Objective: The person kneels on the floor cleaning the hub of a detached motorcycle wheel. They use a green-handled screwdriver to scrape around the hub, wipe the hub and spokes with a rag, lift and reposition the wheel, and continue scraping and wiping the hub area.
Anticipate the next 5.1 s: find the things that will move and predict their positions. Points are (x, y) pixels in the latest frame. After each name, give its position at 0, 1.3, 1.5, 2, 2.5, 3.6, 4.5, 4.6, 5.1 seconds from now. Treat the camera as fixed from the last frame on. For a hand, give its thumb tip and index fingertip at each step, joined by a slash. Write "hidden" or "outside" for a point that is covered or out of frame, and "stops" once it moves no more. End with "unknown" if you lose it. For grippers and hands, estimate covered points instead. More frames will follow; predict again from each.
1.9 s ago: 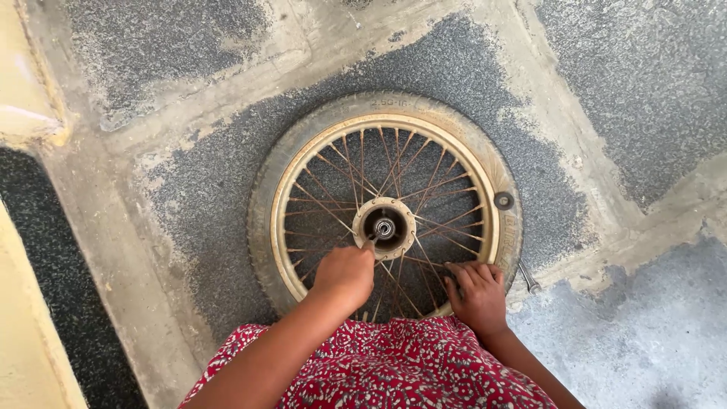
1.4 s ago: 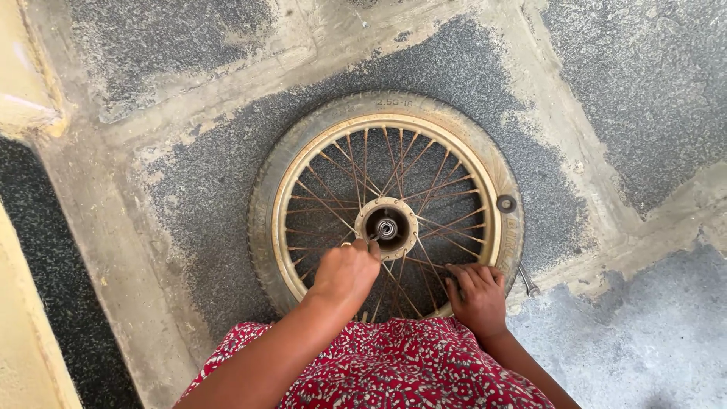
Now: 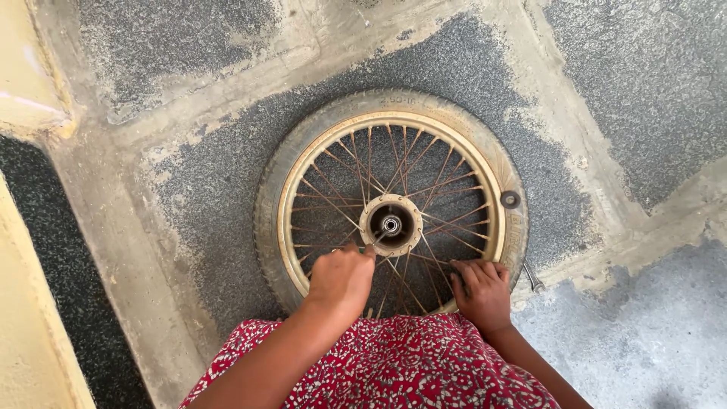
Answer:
left hand: (354, 269)/(364, 250) (357, 275)/(366, 249) (358, 275)/(367, 248) (358, 274)/(368, 243) (360, 277)/(371, 247) (372, 259)/(371, 255) (381, 261)/(382, 259) (379, 262)/(381, 262) (383, 251)/(374, 256)

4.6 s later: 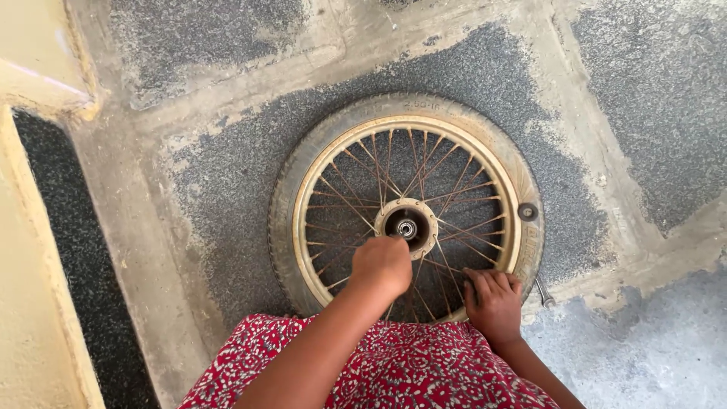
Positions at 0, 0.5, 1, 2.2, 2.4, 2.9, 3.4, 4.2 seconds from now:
green-handled screwdriver: (398, 237) (396, 242) (395, 241) (388, 227) (391, 234) (394, 240) (398, 240) (479, 267)
left hand: (394, 264)/(396, 263) (398, 253)/(389, 257) (394, 256)/(388, 254) (384, 241)/(379, 244) (372, 255)/(379, 249) (380, 256)/(387, 242) (383, 254)/(391, 246) (469, 291)/(458, 265)
right hand: (467, 282)/(468, 270) (468, 281)/(469, 269) (468, 281)/(467, 268) (467, 280)/(467, 267) (469, 279)/(468, 267) (470, 281)/(470, 268) (471, 282)/(471, 269) (479, 264)/(467, 252)

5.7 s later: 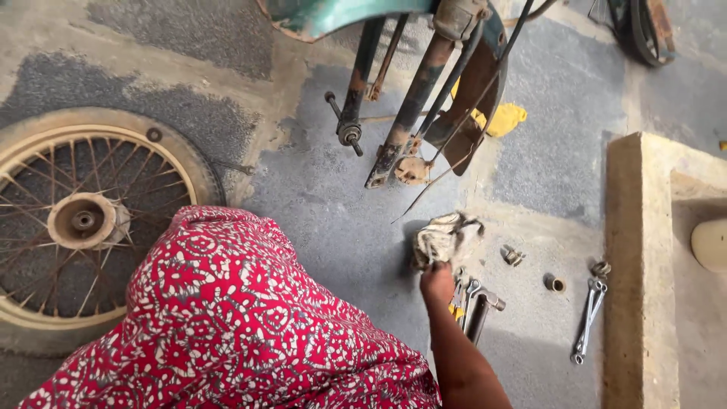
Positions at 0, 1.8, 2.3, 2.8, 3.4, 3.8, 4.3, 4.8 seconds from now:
green-handled screwdriver: hidden hidden hidden hidden (44, 306) (49, 309) (92, 293) (172, 247)
dirty beige rag: (444, 240) (301, 268) (264, 200) (93, 188) (5, 327) outside outside (62, 354)
right hand: (430, 265)/(436, 264) (291, 249)/(289, 242) (279, 219)/(283, 215) (132, 190)/(127, 183) (54, 315)/(60, 318) (51, 324)/(54, 326) (97, 290)/(94, 293) (172, 261)/(155, 228)

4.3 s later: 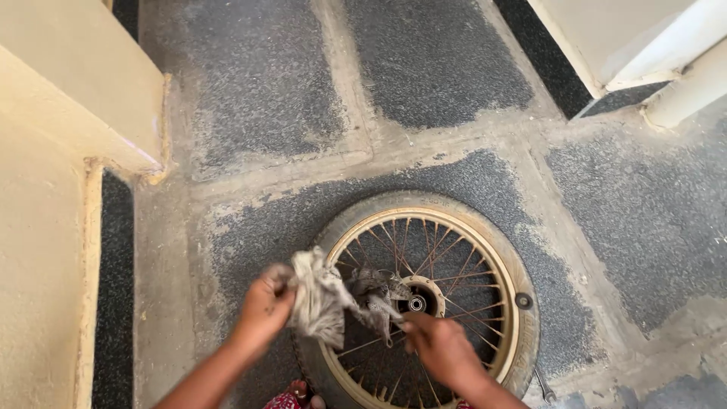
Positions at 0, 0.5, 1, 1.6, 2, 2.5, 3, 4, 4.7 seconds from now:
green-handled screwdriver: (403, 323) (456, 329) (438, 331) (438, 313) (432, 306) (441, 310) (435, 314) (414, 293) (545, 274)
dirty beige rag: (331, 299) (346, 326) (342, 328) (338, 329) (342, 324) (340, 320) (340, 318) (340, 317) (353, 323)
left hand: (302, 294)/(303, 286) (305, 368)/(309, 347) (376, 295)/(394, 280) (352, 301)/(366, 289) (358, 300)/(370, 289) (353, 298)/(367, 288) (356, 299)/(367, 287) (363, 301)/(367, 291) (363, 302)/(368, 290)
right hand: (410, 327)/(401, 322) (449, 341)/(456, 300) (448, 350)/(435, 321) (446, 327)/(442, 306) (443, 328)/(438, 307) (449, 325)/(443, 302) (442, 324)/(440, 307) (428, 308)/(423, 301) (523, 294)/(525, 281)

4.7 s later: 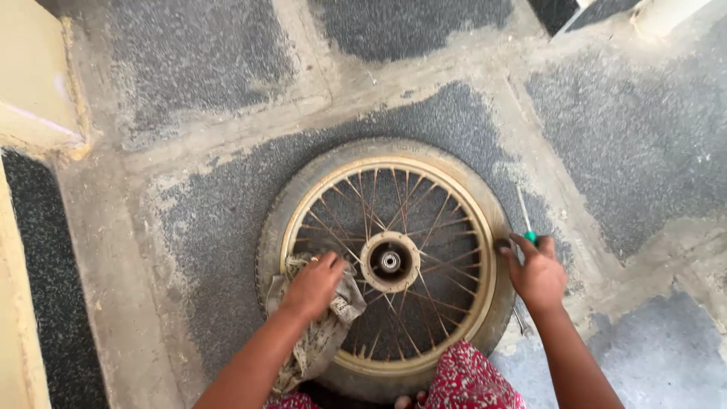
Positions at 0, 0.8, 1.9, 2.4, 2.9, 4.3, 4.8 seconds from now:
spoked motorcycle wheel: (390, 262) (390, 262) (390, 262) (387, 254) (398, 229) (711, 323) outside
green-handled screwdriver: (528, 228) (551, 298) (528, 292) (523, 289) (523, 292) (531, 339) (561, 345)
dirty beige rag: (315, 318) (272, 305) (242, 321) (197, 297) stops
small dark ring seal: (502, 245) (524, 303) hidden hidden hidden (621, 386) (621, 386)
left hand: (336, 277)/(341, 263) (189, 254)/(194, 237) (223, 253)/(204, 251) (280, 248)/(259, 254) (299, 201)/(267, 207) (487, 328)/(462, 224) (502, 370)/(499, 284)
right hand: (505, 252)/(508, 238) (529, 304)/(537, 302) (510, 297)/(517, 289) (489, 292)/(514, 286) (495, 294)/(514, 290) (530, 350)/(545, 335) (583, 385)/(572, 342)

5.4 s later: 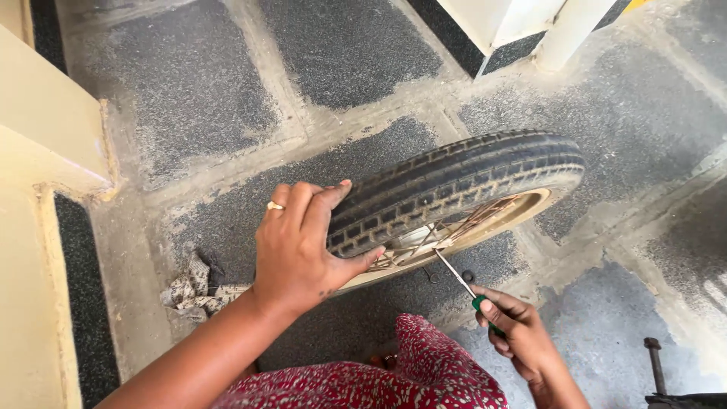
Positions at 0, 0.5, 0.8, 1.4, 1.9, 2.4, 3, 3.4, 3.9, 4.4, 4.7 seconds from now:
spoked motorcycle wheel: (443, 218) (436, 216) (417, 213) (340, 199) (281, 229) (285, 240) (262, 247) (270, 250) (280, 251) stops
green-handled screwdriver: (473, 297) (596, 303) (589, 263) (487, 298) (439, 299) (392, 299) (358, 290) (352, 292) (361, 291) (359, 308) (359, 312)
left hand: (381, 254)/(344, 185) (373, 238)/(342, 164) (328, 213)/(321, 132) (320, 139)/(245, 94) (244, 217)/(158, 134) (268, 239)/(180, 171) (151, 262)/(67, 189) (157, 264)/(69, 202) (175, 275)/(87, 215) (178, 279)/(89, 221) (182, 279)/(94, 220)
right hand: (484, 307)/(472, 292) (589, 300)/(588, 298) (590, 265)/(592, 261) (501, 312)/(495, 293) (443, 315)/(440, 294) (406, 324)/(402, 294) (372, 310)/(363, 284) (384, 311)/(361, 291) (378, 296)/(363, 284) (373, 323)/(367, 304) (370, 329)/(367, 308)

